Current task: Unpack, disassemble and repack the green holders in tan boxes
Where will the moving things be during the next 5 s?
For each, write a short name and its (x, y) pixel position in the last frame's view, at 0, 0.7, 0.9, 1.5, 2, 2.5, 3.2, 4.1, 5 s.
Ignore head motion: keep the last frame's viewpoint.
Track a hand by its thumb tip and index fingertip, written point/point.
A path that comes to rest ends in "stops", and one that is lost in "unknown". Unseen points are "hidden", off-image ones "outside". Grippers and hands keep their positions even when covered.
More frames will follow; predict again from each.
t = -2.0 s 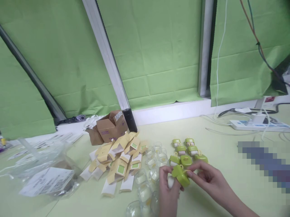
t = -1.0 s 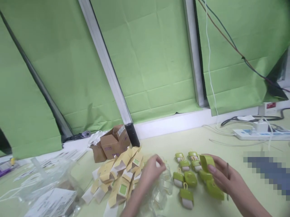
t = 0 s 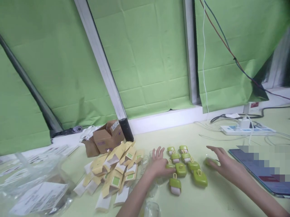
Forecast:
green holder shell: (170, 165) (166, 173) (166, 176) (165, 179) (177, 189) (176, 176) (179, 190) (189, 167) (205, 159)
white rounded insert: (167, 176) (166, 182) (166, 185) (169, 189) (168, 188) (166, 187) (168, 196) hidden (146, 160)
metal pry tool with red grip: (204, 169) (190, 188) (192, 196) hidden hidden hidden hidden (208, 168) hidden
left hand: (176, 173)/(171, 168) (161, 167)/(168, 171) (161, 169)/(168, 175) (170, 187)/(169, 185) (190, 214)/(172, 176) (175, 179)/(175, 179) (182, 189)/(179, 197) (149, 161)/(150, 159) (181, 192)/(173, 177)
right hand: (208, 158)/(207, 149) (183, 188)/(178, 191) (187, 197)/(180, 200) (188, 200)/(174, 191) (180, 192)/(176, 182) (181, 178)/(178, 167) (182, 181)/(181, 187) (191, 163)/(190, 160) (208, 160)/(214, 162)

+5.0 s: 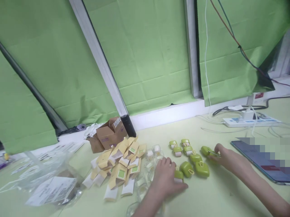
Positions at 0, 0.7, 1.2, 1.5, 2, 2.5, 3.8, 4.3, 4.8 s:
green holder shell: (178, 175) (167, 171) (168, 174) (170, 176) (169, 178) (177, 182) (179, 182) (183, 167) (194, 156)
pale pink rounded insert: (178, 181) (171, 179) (172, 183) (175, 186) (174, 188) hidden (172, 187) (164, 176) (150, 158)
metal pry tool with red grip: hidden (196, 182) (201, 188) hidden hidden hidden hidden hidden hidden
left hand: (183, 182)/(176, 169) (170, 170)/(172, 168) (172, 175)/(175, 179) (177, 180)/(179, 187) (179, 192)/(177, 182) (188, 199)/(174, 168) (186, 183)/(185, 184) (169, 176)/(168, 175) (150, 162)/(151, 155)
right hand: (210, 153)/(216, 154) (186, 180)/(188, 187) (191, 187)/(186, 188) (200, 209)/(185, 197) (193, 199)/(179, 184) (186, 183)/(181, 172) (185, 178)/(185, 181) (187, 172)/(183, 160) (194, 161)/(195, 152)

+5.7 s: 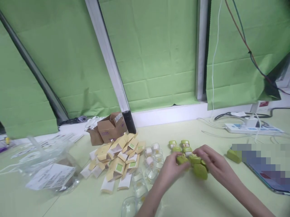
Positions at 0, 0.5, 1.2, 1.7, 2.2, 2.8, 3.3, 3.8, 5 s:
green holder shell: (183, 160) (172, 167) (172, 173) (171, 173) (187, 172) (180, 175) (181, 178) (193, 161) (203, 156)
green holder shell: (200, 171) (200, 171) (200, 171) (200, 171) (200, 171) (200, 171) (200, 171) (200, 171) (180, 169)
pale pink rounded insert: hidden (175, 175) (177, 183) (178, 180) (185, 192) (171, 184) (172, 186) hidden (159, 152)
metal pry tool with red grip: hidden (203, 183) (191, 186) (194, 183) hidden hidden hidden hidden hidden
left hand: (189, 163)/(188, 160) (171, 165)/(175, 165) (178, 176)/(178, 175) (181, 186)/(174, 173) (193, 203)/(180, 174) (183, 177)/(181, 180) (182, 182)/(182, 182) (157, 153)/(156, 151) (178, 164)/(179, 162)
right hand: (201, 152)/(195, 156) (189, 176)/(190, 187) (193, 193)/(179, 179) (193, 185)/(184, 181) (188, 173)/(184, 169) (185, 171)/(183, 171) (186, 177)/(181, 175) (191, 163)/(189, 154) (190, 151)/(184, 156)

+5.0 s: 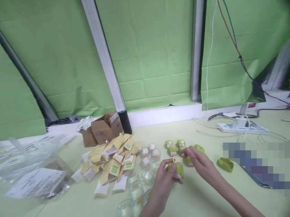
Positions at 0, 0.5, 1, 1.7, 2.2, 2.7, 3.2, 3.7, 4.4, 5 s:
green holder shell: (178, 169) (164, 165) (167, 166) (168, 168) (171, 170) (179, 161) (184, 155) (182, 158) (177, 173) (187, 169)
pale pink rounded insert: (178, 177) (168, 174) (170, 175) (173, 178) (174, 179) (157, 164) stops
metal pry tool with red grip: hidden (194, 180) (186, 182) hidden hidden hidden hidden hidden hidden (197, 173)
left hand: (175, 164)/(176, 162) (165, 163)/(168, 165) (165, 164)/(171, 167) (171, 170)/(174, 168) (183, 186)/(166, 162) (158, 163)/(159, 159) (165, 153)/(168, 151) (166, 164)/(166, 163) (182, 172)/(182, 174) (156, 162)/(158, 160)
right hand: (187, 150)/(181, 155) (183, 179)/(182, 185) (183, 184)/(175, 185) (185, 187)/(175, 179) (188, 167)/(181, 156) (181, 161)/(180, 162) (185, 157)/(184, 158) (183, 161)/(182, 151) (181, 169)/(183, 175) (189, 176)/(181, 164)

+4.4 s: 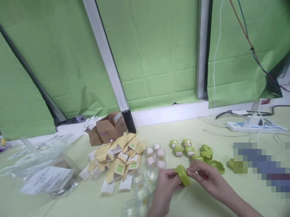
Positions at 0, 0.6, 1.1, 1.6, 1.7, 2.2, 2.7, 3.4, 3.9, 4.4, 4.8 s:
green holder shell: (183, 175) (194, 171) (192, 174) stops
green holder shell: (197, 159) (197, 159) (198, 159) (182, 160) (181, 160) (173, 165) (171, 168) (177, 171) (175, 173) (186, 189) (189, 175)
pale pink rounded insert: hidden hidden hidden (180, 166) (179, 167) (174, 173) (173, 178) (180, 181) (177, 184) (183, 187) (188, 189)
metal pry tool with red grip: hidden (205, 175) hidden hidden hidden (199, 167) (200, 182) (198, 185) (196, 187) (200, 189) (201, 185)
left hand: (189, 175)/(189, 177) (160, 163)/(163, 160) (160, 157)/(160, 158) (180, 165)/(176, 166) (179, 165)/(174, 164) (169, 166)/(171, 166) (170, 167)/(168, 162) (180, 172)/(180, 175) (179, 182)/(175, 166) (196, 208)/(179, 168) (199, 206)/(179, 166)
right hand: (188, 171)/(189, 178) (196, 178)/(187, 165) (195, 158)/(199, 157) (185, 158)/(184, 158) (185, 160)/(184, 159) (200, 160)/(193, 165) (195, 183)/(196, 183) (196, 186)/(183, 177) (191, 183)/(181, 177) (190, 195)/(186, 189) (187, 166)/(188, 173)

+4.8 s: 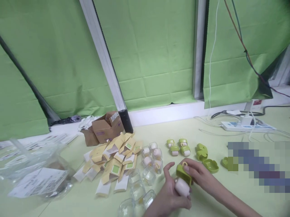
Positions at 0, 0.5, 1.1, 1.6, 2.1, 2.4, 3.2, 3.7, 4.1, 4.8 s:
green holder shell: (184, 174) (178, 175) (182, 180) (180, 175) (202, 171) (202, 176) (202, 176) (202, 176) (202, 176) hidden
green holder with white insert: (185, 151) (185, 151) (185, 151) (185, 151) (185, 151) (185, 151) (166, 168) (170, 174) (174, 177) (181, 183)
pale pink rounded insert: (182, 187) (173, 189) (175, 194) (166, 178) (156, 174) (150, 171) stops
metal pry tool with red grip: (195, 183) (196, 178) (197, 172) (191, 177) (207, 171) (206, 170) (204, 163) (196, 188) hidden hidden
left hand: (193, 204)/(175, 165) (178, 172)/(179, 179) (182, 178)/(181, 182) (172, 179)/(168, 175) (149, 177)/(154, 168) (154, 172)/(155, 166) (165, 168)/(167, 166) (170, 172)/(173, 174) (175, 177)/(176, 177) (188, 194)/(178, 171)
right hand: (182, 165)/(183, 171) (181, 169)/(178, 170) (181, 170)/(180, 175) (179, 175)/(175, 162) (206, 175)/(197, 167) (187, 151)/(187, 148) (201, 147)/(196, 163) (186, 184)/(184, 190) (188, 191)/(175, 180) (182, 169)/(177, 168)

